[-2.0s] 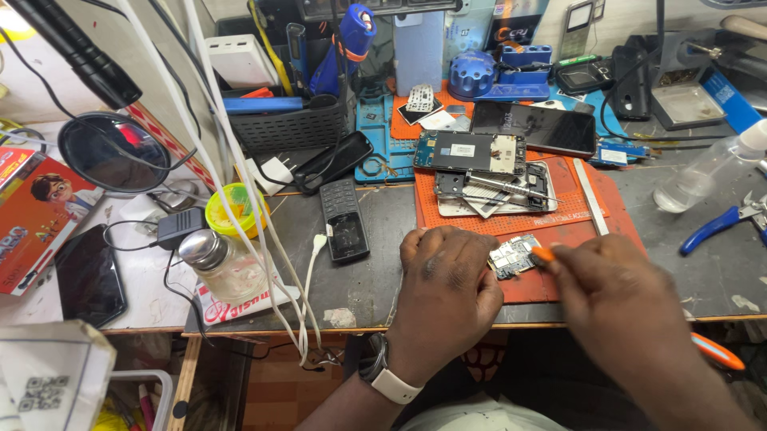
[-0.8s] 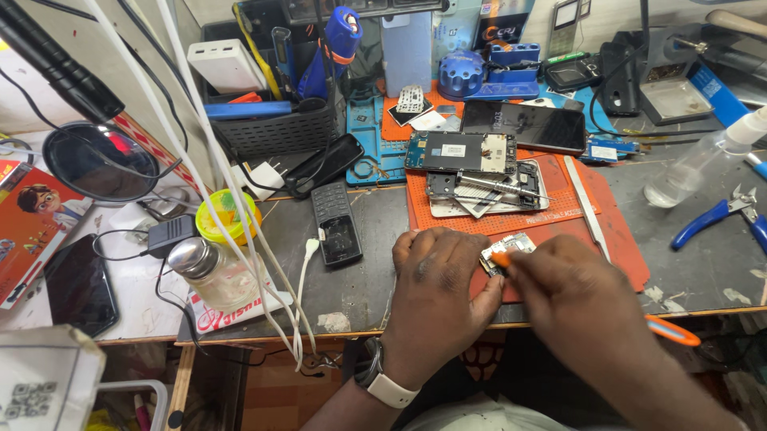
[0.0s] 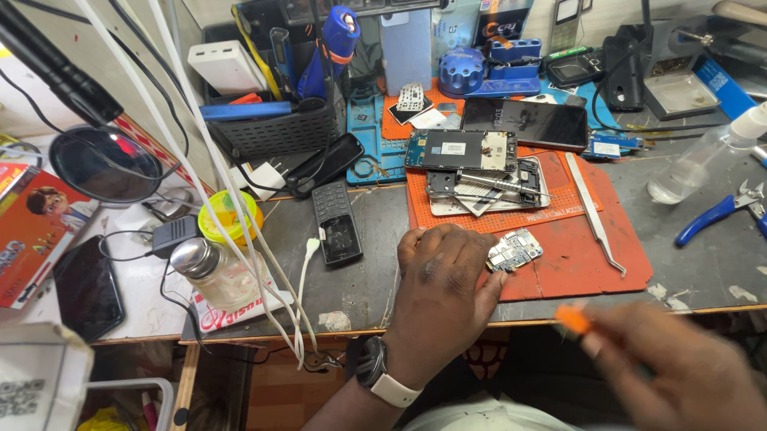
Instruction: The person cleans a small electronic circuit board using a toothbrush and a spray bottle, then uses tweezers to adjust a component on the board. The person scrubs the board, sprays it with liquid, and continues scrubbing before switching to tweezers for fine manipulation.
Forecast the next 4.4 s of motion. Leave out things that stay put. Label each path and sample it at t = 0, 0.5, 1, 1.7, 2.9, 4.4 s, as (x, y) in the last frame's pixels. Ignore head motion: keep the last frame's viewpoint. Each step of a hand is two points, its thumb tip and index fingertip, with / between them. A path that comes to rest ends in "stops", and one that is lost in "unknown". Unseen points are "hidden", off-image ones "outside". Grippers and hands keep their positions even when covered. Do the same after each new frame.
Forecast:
small circuit board: (513, 250) (527, 255) (529, 268) (526, 262) (522, 263) (496, 239)
orange and blue toothbrush: (653, 369) hidden hidden (619, 341) (599, 341) (629, 226)
left hand: (506, 280)/(497, 241) (504, 269)/(509, 250) (514, 289)/(507, 246) (514, 287)/(500, 268) (504, 291)/(496, 268) (504, 272)/(492, 239)
right hand: (592, 345)/(587, 314) (582, 377)/(577, 355) (566, 378)/(559, 357) (538, 292)/(537, 275) (529, 296)/(527, 283) (529, 245)/(536, 202)

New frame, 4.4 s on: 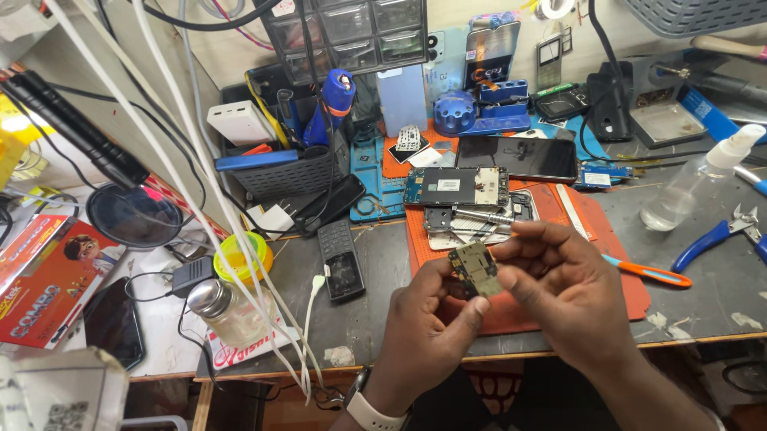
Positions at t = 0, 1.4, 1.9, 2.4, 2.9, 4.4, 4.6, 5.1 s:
small circuit board: (476, 271) (475, 281) (470, 267) (465, 266) (460, 267) (475, 298) stops
left hand: (482, 302)/(471, 271) (480, 296)/(469, 297) (478, 286)/(477, 280) (475, 280)/(474, 279) (467, 286)/(468, 279) (484, 303)/(488, 285) (484, 308)/(491, 287) (490, 307)/(493, 285)
right hand: (507, 275)/(513, 234) (496, 298)/(495, 291) (511, 292)/(521, 275) (517, 304)/(530, 287) (529, 293)/(543, 274) (500, 299)/(506, 282) (502, 303)/(508, 288) (503, 300)/(511, 282)

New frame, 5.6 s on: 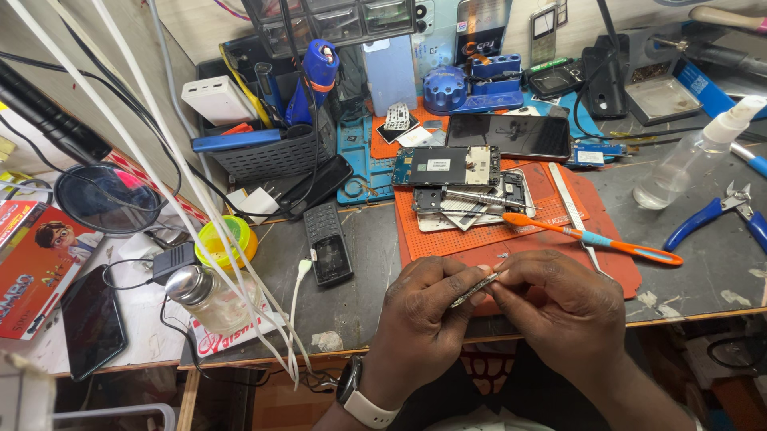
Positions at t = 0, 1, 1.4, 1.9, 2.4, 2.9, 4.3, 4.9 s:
small circuit board: (475, 290) (471, 280) (467, 281) (465, 277) (465, 276) (479, 285) stops
curved metal tweezers: (576, 221) (571, 215) (589, 223) (614, 252) (610, 275) (626, 266) (595, 243) (574, 239)
left hand: (482, 296)/(490, 268) (482, 289)/(481, 272) (479, 289)/(478, 271) (478, 286)/(474, 270) (478, 284)/(474, 272) (488, 293)/(481, 279) (487, 298)/(491, 280) (488, 295)/(491, 281)
right hand: (497, 292)/(505, 278) (581, 251)/(603, 223) (617, 222)/(605, 202) (602, 295)/(585, 265) (555, 286)/(566, 254) (561, 283)/(568, 252) (549, 269)/(551, 254) (548, 265)/(544, 251)

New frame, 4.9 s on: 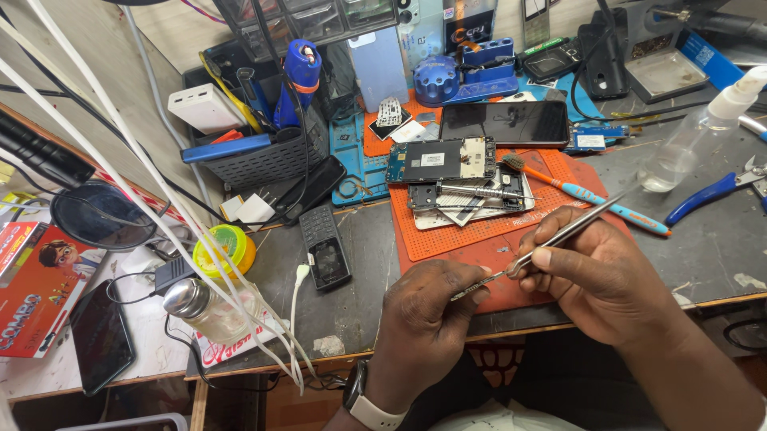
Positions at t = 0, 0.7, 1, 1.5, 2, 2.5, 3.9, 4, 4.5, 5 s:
small circuit board: (476, 286) (472, 285) (471, 285) (472, 289) (473, 290) (479, 292) (483, 300) (483, 300) (484, 300) (473, 286)
curved metal tweezers: (573, 226) (589, 231) (578, 228) (566, 227) (567, 229) (602, 228) (567, 220) (567, 220) (562, 217) (569, 227)
right hand: (546, 256)/(541, 241) (541, 259)/(544, 239) (537, 258)/(533, 243) (535, 258)/(532, 239) (537, 261)/(535, 241) (538, 267)/(545, 245) (531, 268)/(536, 248) (532, 268)/(536, 247) (529, 268)/(529, 254) (533, 259)/(533, 243)

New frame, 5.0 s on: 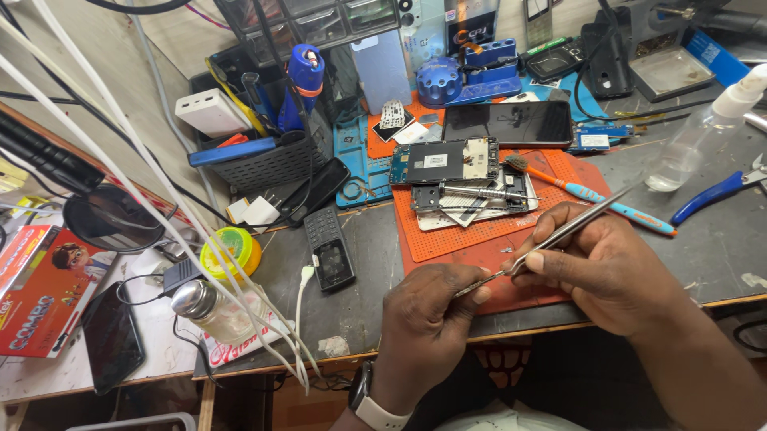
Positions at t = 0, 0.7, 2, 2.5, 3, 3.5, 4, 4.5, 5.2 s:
small circuit board: (476, 285) (478, 290) (462, 276) (480, 280) (491, 280) (493, 281) (498, 277) (480, 270) (492, 267)
curved metal tweezers: (573, 225) (571, 228) (625, 252) (582, 299) (589, 299) (597, 303) (600, 298) (585, 294) (619, 287)
left hand: (489, 291)/(484, 279) (487, 292)/(481, 279) (474, 278)/(475, 264) (493, 293)/(486, 274) (489, 294)/(488, 284) (490, 296)/(485, 281) (476, 284)/(475, 268) (471, 279)/(465, 251) (488, 297)/(476, 254)
right hand: (537, 258)/(537, 241) (531, 260)/(539, 244) (550, 246)/(524, 231) (520, 273)/(516, 257) (529, 273)/(527, 251) (533, 274)/(535, 260) (538, 263)/(536, 242) (536, 264)/(536, 241) (543, 270)/(541, 247)

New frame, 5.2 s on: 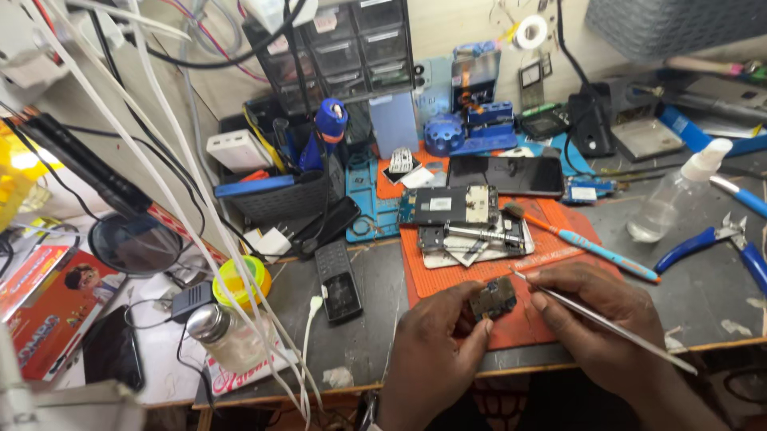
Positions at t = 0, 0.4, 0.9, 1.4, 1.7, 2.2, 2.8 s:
curved metal tweezers: (605, 322) (583, 340) stops
right hand: (538, 304)/(536, 283) (528, 317)/(529, 304) stops

